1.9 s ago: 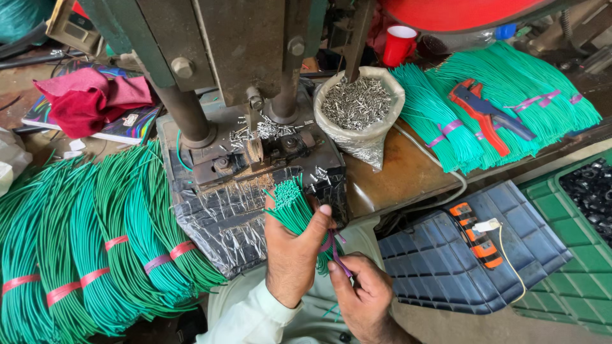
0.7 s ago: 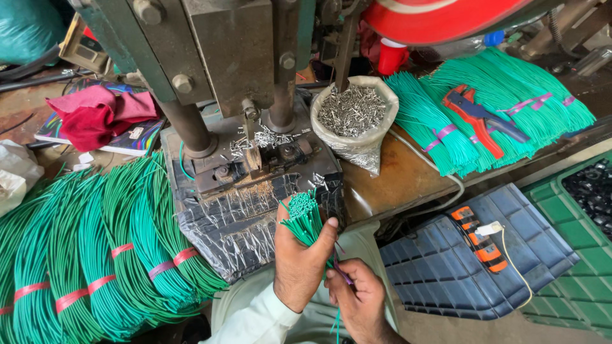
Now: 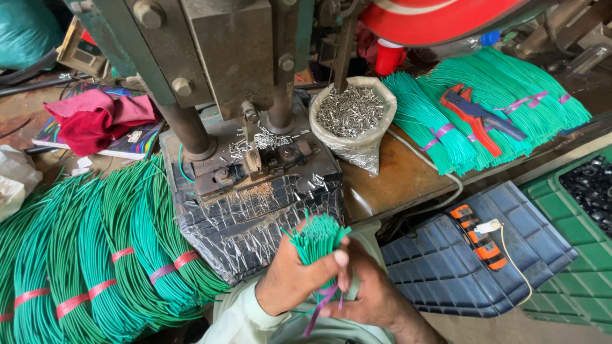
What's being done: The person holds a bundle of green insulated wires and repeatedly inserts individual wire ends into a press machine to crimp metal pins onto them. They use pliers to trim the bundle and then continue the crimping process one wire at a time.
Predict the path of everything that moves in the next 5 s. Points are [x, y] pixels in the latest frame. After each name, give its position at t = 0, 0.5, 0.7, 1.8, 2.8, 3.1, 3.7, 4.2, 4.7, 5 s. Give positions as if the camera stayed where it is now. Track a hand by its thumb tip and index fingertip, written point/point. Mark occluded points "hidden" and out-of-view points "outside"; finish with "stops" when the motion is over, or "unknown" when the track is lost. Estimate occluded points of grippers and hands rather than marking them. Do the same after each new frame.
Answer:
bundle of green wires with purple tie: [322, 256] [329, 257] [325, 249] [305, 259] [298, 271] [320, 262] [317, 267] [296, 304] [303, 264] [310, 260]
red and blue wire stripper pliers: [477, 116] [477, 116] [477, 116] [475, 114] [306, 243] [295, 237] [286, 254] [286, 258] [310, 231] [311, 226]
left hand: [347, 258]/[346, 243] [351, 263]/[350, 249] [353, 250]/[335, 228] [330, 268]/[326, 245] [329, 259]/[331, 250] [340, 275]/[341, 259] [340, 280]/[340, 270] [334, 276]/[342, 261] [330, 262]/[333, 242] [337, 259]/[340, 243]
right hand: [320, 314]/[326, 249] [325, 319]/[316, 298] [324, 284]/[323, 264] [475, 129]/[492, 106] [356, 254]/[333, 222] [350, 249]/[321, 223] [346, 251]/[315, 230] [348, 263]/[320, 248] [356, 248]/[338, 227] [357, 242]/[336, 223]

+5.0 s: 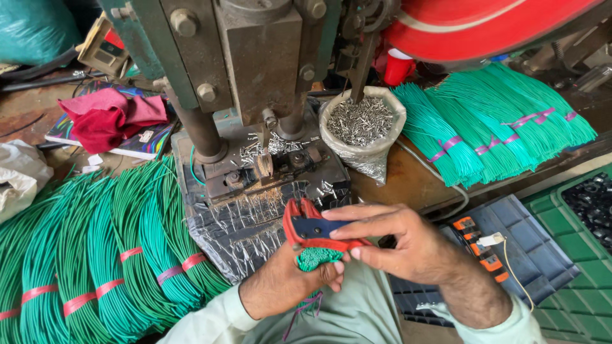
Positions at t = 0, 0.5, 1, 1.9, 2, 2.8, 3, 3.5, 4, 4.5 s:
bundle of green wires with purple tie: [316, 266] [315, 269] [321, 265] [312, 291] [318, 298] [306, 256] [308, 251] [312, 247] [315, 249] [308, 296]
red and blue wire stripper pliers: [327, 231] [336, 233] [341, 225] [485, 136] stops
left hand: [342, 266]/[345, 250] [340, 270]/[341, 246] [342, 270]/[348, 261] [340, 289]/[332, 273] [348, 298]/[340, 284] [331, 261]/[327, 255] [331, 259]/[324, 244] [329, 259]/[322, 246] [332, 260]/[320, 246] [333, 317]/[324, 294]
right hand: [363, 249]/[344, 230] [365, 252]/[343, 239] [370, 251]/[351, 236] [312, 308]/[308, 261] [317, 321]/[305, 272] [310, 333]/[299, 284] [328, 296]/[331, 272] [315, 264]/[317, 250] [320, 265]/[321, 256] [336, 291]/[337, 253]

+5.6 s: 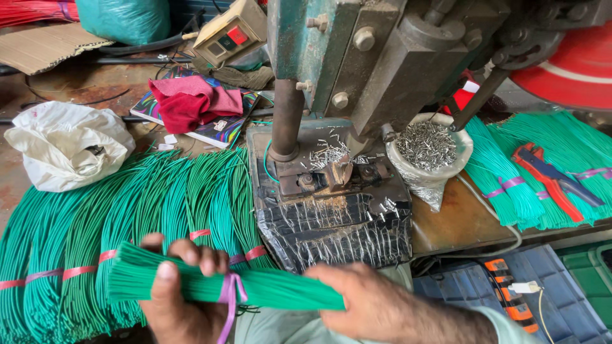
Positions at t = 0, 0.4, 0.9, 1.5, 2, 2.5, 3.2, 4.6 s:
bundle of green wires with purple tie: [229, 287] [261, 231] [297, 211] [309, 214] [314, 219] [318, 222] [320, 223] [276, 237]
left hand: [166, 268]/[155, 237] [277, 254]/[268, 212] [314, 228]/[309, 222] [331, 236]/[333, 229] [330, 237]/[334, 223] [329, 241]/[334, 219] [329, 243]/[333, 218] [339, 244]/[349, 228]
right hand: [330, 312]/[310, 286] [322, 244]/[319, 232] [343, 240]/[337, 192] [347, 206]/[344, 196] [348, 210]/[347, 201] [351, 212]/[350, 205] [349, 205]/[351, 201] [316, 232]/[320, 194]

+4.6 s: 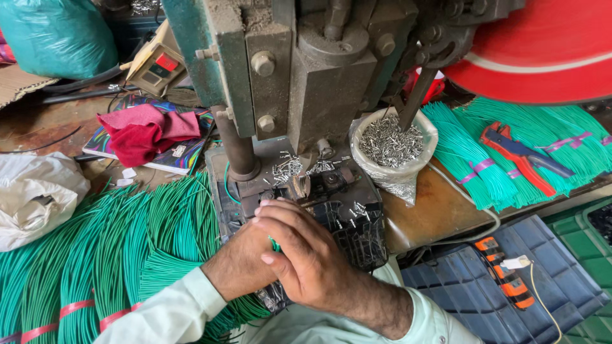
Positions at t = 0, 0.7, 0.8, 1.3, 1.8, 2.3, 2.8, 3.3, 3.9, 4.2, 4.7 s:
bundle of green wires with purple tie: [229, 263] [243, 214] [243, 215] [253, 204] [252, 206] stops
left hand: [298, 257]/[306, 238] [277, 207]/[280, 210] [276, 204]/[277, 205] [287, 187]/[290, 188] [286, 188]/[290, 189] [283, 189]/[284, 194] [288, 195]/[287, 196] [286, 190]/[285, 193] [289, 189]/[286, 194] [287, 187]/[284, 193] [290, 197]/[290, 194]
right hand: [265, 253]/[261, 214] [359, 209]/[359, 206] [357, 209]/[358, 204] [332, 180]/[328, 175] [315, 185]/[316, 185] [316, 188]/[313, 182] [342, 193]/[341, 191] [344, 192]/[339, 190] [311, 186]/[311, 185] [313, 187]/[314, 186] [346, 217]/[348, 214]

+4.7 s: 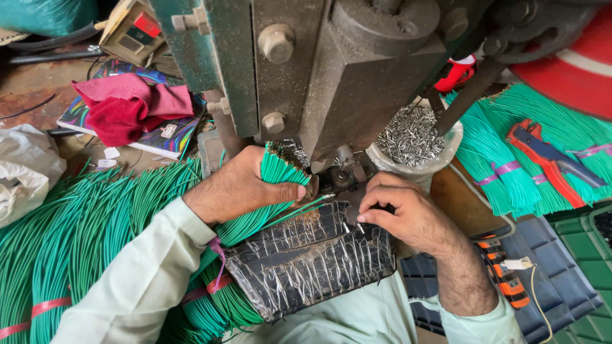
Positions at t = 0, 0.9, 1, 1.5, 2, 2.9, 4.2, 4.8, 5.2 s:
left hand: [303, 197]/[303, 192] [298, 183]/[299, 182] [298, 183]/[298, 185] [297, 183]/[299, 180] [300, 187]/[298, 188] [300, 180]/[294, 185] stops
right hand: [363, 217]/[365, 213] [326, 176]/[326, 175] [324, 177]/[327, 176] [351, 196]/[343, 188] [363, 182]/[356, 179] [324, 177]/[327, 179] [326, 173]/[322, 172] [357, 203]/[358, 201] [329, 175]/[327, 172]

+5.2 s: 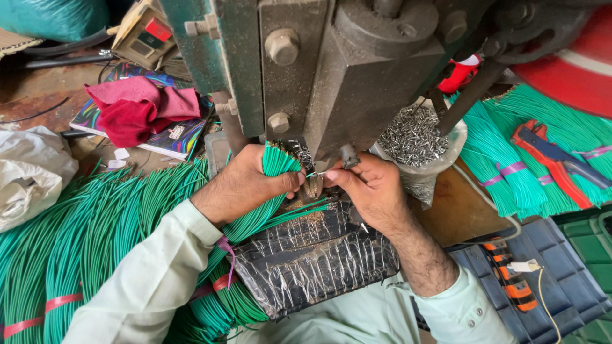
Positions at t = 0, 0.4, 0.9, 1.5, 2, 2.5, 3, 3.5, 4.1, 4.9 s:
pinch of small metal pins: hidden hidden hidden hidden hidden hidden hidden [402, 159] [399, 172] [359, 215]
left hand: [299, 180]/[297, 188] [298, 181]/[297, 184] [303, 186]/[299, 190] [302, 182]/[297, 187] [299, 183]/[302, 177] [300, 182]/[294, 189] [300, 182]/[295, 188] [301, 205]/[303, 201] [297, 187]/[299, 182] [298, 187]/[299, 185]
right hand: [331, 175]/[329, 171] [332, 179]/[326, 173] [358, 201]/[356, 196] [327, 175]/[328, 175] [370, 207]/[368, 196] [343, 176]/[335, 172] [327, 177]/[331, 179] [373, 158]/[370, 150] [400, 169]/[395, 161] [367, 210]/[364, 199]

